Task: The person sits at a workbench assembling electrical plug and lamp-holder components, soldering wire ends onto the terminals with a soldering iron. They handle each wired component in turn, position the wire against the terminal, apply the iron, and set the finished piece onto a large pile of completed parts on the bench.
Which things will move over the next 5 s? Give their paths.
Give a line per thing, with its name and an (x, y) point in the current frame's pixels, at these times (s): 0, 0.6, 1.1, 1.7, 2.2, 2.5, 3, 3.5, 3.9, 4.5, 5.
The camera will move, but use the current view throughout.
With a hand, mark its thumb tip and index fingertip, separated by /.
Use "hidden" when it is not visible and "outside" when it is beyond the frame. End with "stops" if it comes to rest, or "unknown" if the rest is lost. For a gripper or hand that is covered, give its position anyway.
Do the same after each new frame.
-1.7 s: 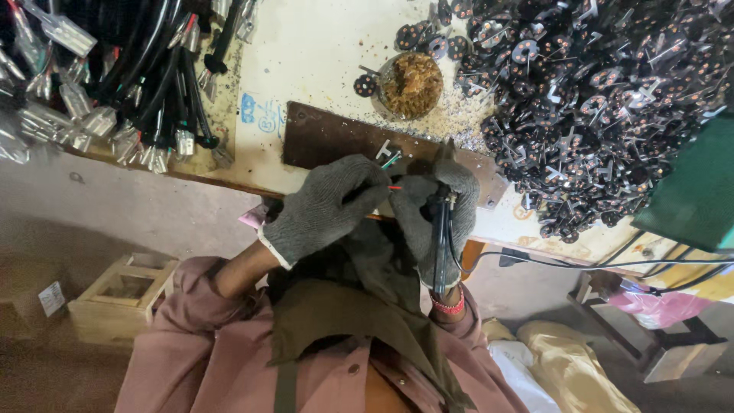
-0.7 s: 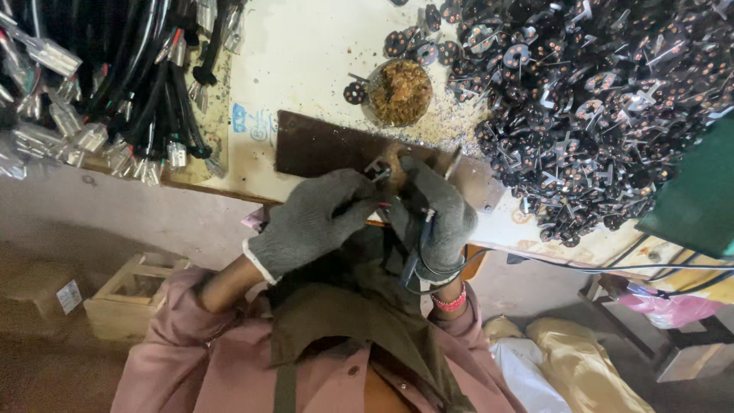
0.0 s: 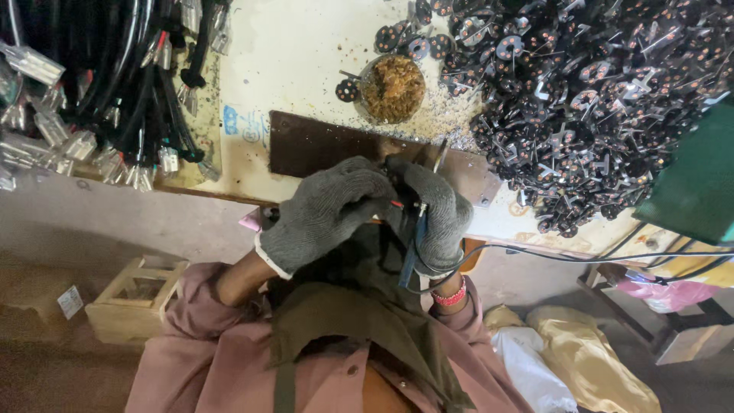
soldering iron with blue handle: (420, 220) (425, 215) (426, 242) (417, 247) (418, 245) (419, 245) (421, 240) (420, 245) (463, 244) (472, 145) (438, 222)
black cable with coloured wires: (333, 206) (311, 194) (307, 193) (308, 198) (307, 195) (307, 196) (308, 195) (310, 196) (309, 193) (293, 189) (293, 190)
left hand: (378, 203)/(383, 186) (378, 188)/(378, 165) (380, 185)/(375, 172) (379, 185)/(375, 174) (378, 186)/(377, 172) (379, 187)/(376, 176) (379, 183)/(375, 174) (381, 193)/(375, 178) (379, 185)/(377, 172) (361, 163)/(352, 167) (356, 164)/(352, 166)
right hand: (383, 198)/(413, 175) (390, 187)/(414, 168) (405, 223)/(414, 213) (395, 222)/(407, 214) (397, 222)/(409, 214) (402, 218)/(411, 213) (403, 216)/(412, 212) (400, 221)/(410, 217) (431, 213)/(445, 210) (453, 114)/(470, 98) (430, 205)/(436, 173)

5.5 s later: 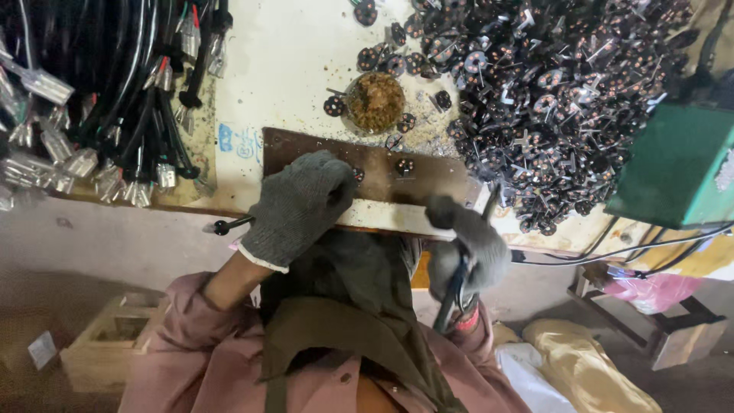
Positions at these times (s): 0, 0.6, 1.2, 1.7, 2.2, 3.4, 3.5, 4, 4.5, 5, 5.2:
soldering iron with blue handle: (467, 258) (444, 224) (439, 219) (481, 229) (421, 230) (424, 232) (428, 234) (429, 228) (436, 220) (422, 218) (400, 220)
black cable with coloured wires: (287, 206) (322, 215) hidden hidden hidden hidden hidden hidden hidden hidden hidden
black cable with coloured wires: hidden hidden hidden (352, 233) (323, 216) (318, 229) (318, 228) (321, 225) (299, 165) (298, 198) (297, 206)
round black terminal disc: (405, 166) (405, 166) (405, 166) (405, 166) (405, 166) (405, 166) (405, 166) (405, 166) (405, 166) (389, 173) (366, 175)
left hand: (350, 187)/(344, 184) (328, 220)/(339, 176) (213, 13)/outside (333, 241)/(338, 218) (349, 214)/(351, 205) (355, 228)/(358, 214) (357, 232)/(359, 221) (355, 224)/(355, 210) (346, 147)/(332, 142) (336, 186)/(329, 181) (353, 187)/(343, 183)
right hand: (438, 229)/(457, 216) (411, 198)/(440, 186) (416, 189)/(437, 180) (436, 202)/(428, 191) (403, 206)/(414, 195) (376, 220)/(408, 194) (379, 217)/(412, 196) (385, 221)/(416, 191) (400, 189)/(433, 180) (393, 191)/(411, 181) (365, 201)/(399, 185)

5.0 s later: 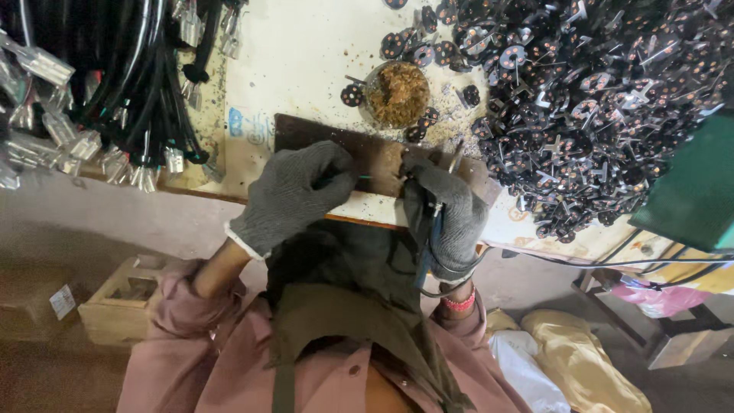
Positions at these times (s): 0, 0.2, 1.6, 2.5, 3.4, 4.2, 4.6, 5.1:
soldering iron with blue handle: (437, 216) (413, 217) (419, 242) (420, 242) (506, 277) (431, 242) (437, 241) (446, 234)
black cable with coloured wires: (310, 186) (308, 194) (312, 191) (312, 192) (308, 194) (322, 198) (337, 209) (334, 207)
round black terminal disc: (407, 168) (382, 168) (384, 168) (384, 169) (382, 173) (395, 174) (401, 175) (395, 178)
left hand: (350, 176)/(343, 170) (367, 178)/(358, 173) (380, 184)/(380, 170) (379, 185)/(376, 178) (378, 186)/(376, 179) (389, 183)/(377, 175) (394, 183)/(382, 176) (375, 201)/(377, 191)
right hand: (409, 185)/(429, 177) (379, 193)/(416, 179) (399, 222)/(412, 211) (398, 223)/(411, 212) (472, 235)/(460, 221) (401, 199)/(420, 196) (408, 224)/(426, 209) (391, 205)/(436, 186)

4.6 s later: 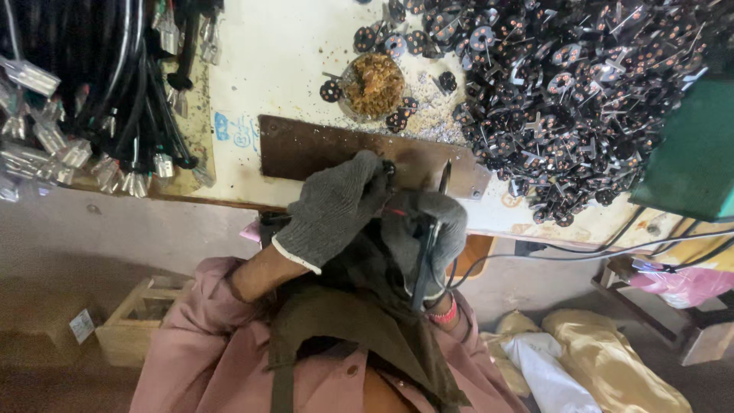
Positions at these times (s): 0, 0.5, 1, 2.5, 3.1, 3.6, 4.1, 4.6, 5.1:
soldering iron with blue handle: (432, 235) (441, 226) (438, 220) (421, 212) (414, 217) (431, 240) (413, 243) stops
black cable with coloured wires: (330, 209) (326, 207) (325, 200) (313, 199) (306, 196) stops
round black terminal disc: (388, 169) (383, 170) (377, 157) (378, 172) stops
left hand: (384, 179)/(371, 173) (365, 197)/(366, 187) (368, 190)/(366, 181) (363, 190)/(367, 172) (368, 196)/(367, 171) (371, 181)/(366, 170) (374, 191)/(371, 177) (374, 183)/(372, 173) (374, 190)/(368, 180)
right hand: (402, 219)/(420, 204) (383, 201)/(426, 179) (396, 196)/(418, 172) (387, 190)/(411, 175) (376, 193)/(402, 173) (409, 218)/(413, 203) (395, 219)/(401, 215) (398, 220)/(407, 209) (393, 224)/(401, 211)

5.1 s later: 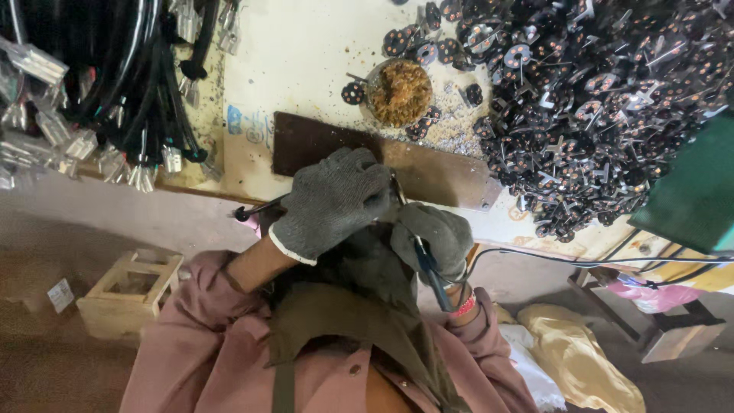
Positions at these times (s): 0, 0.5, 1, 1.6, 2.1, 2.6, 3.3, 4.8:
soldering iron with blue handle: (419, 244) (426, 244) (425, 248) (459, 225) (433, 208) (455, 239) (445, 244) (436, 218)
black cable with coloured wires: (314, 193) (315, 192) (313, 193) (294, 187) (296, 189) (314, 189) hidden hidden
round black terminal disc: (389, 174) (392, 178) (394, 184) (368, 164) (369, 163) (393, 172) hidden hidden
left hand: (385, 192)/(380, 183) (383, 191)/(378, 185) (382, 196)/(377, 187) (363, 172)/(356, 172) (362, 173)/(358, 170) (380, 195)/(377, 184) (523, 150)/(584, 95) (354, 201)/(351, 189)
right hand: (398, 225)/(409, 215) (401, 226)/(413, 217) (405, 227)/(414, 217) (434, 199)/(448, 185) (419, 198)/(415, 173) (438, 204)/(453, 190) (443, 177)/(466, 166) (455, 218)/(450, 191)

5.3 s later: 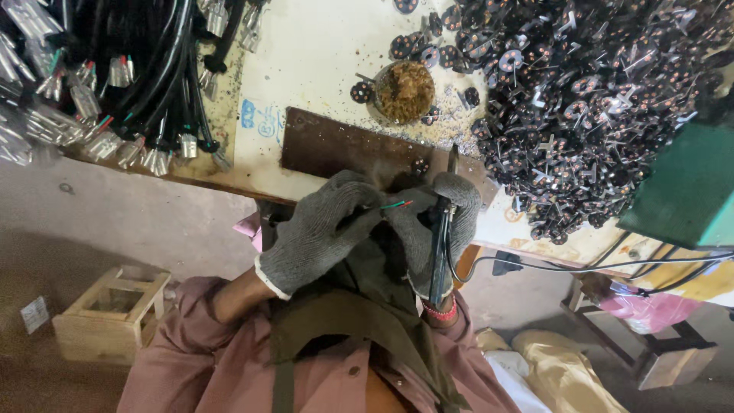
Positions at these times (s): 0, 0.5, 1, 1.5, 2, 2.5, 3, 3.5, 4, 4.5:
soldering iron with blue handle: (445, 225) (442, 233) (449, 224) (436, 212) (429, 216) (425, 246) stops
black cable with coloured wires: (338, 216) (333, 220) (337, 218) (321, 136) (309, 176) (312, 191) stops
round black terminal disc: (420, 166) (420, 166) (420, 166) (420, 167) (396, 172) (384, 170) stops
left hand: (374, 218)/(372, 203) (368, 216)/(370, 208) (375, 221)/(377, 213) (372, 115)/(356, 114) (354, 168)/(345, 164) (375, 179)/(365, 178) (377, 184)/(366, 181) (379, 185)/(375, 178) (380, 191)/(377, 177) (382, 192)/(376, 180)
right hand: (392, 206)/(436, 185) (427, 216)/(446, 195) (399, 213)/(438, 192) (409, 185)/(445, 180) (394, 182)/(422, 176) (408, 230)/(417, 213) (401, 224)/(409, 211) (402, 218)/(411, 205) (401, 224)/(410, 211) (399, 223)/(408, 211)

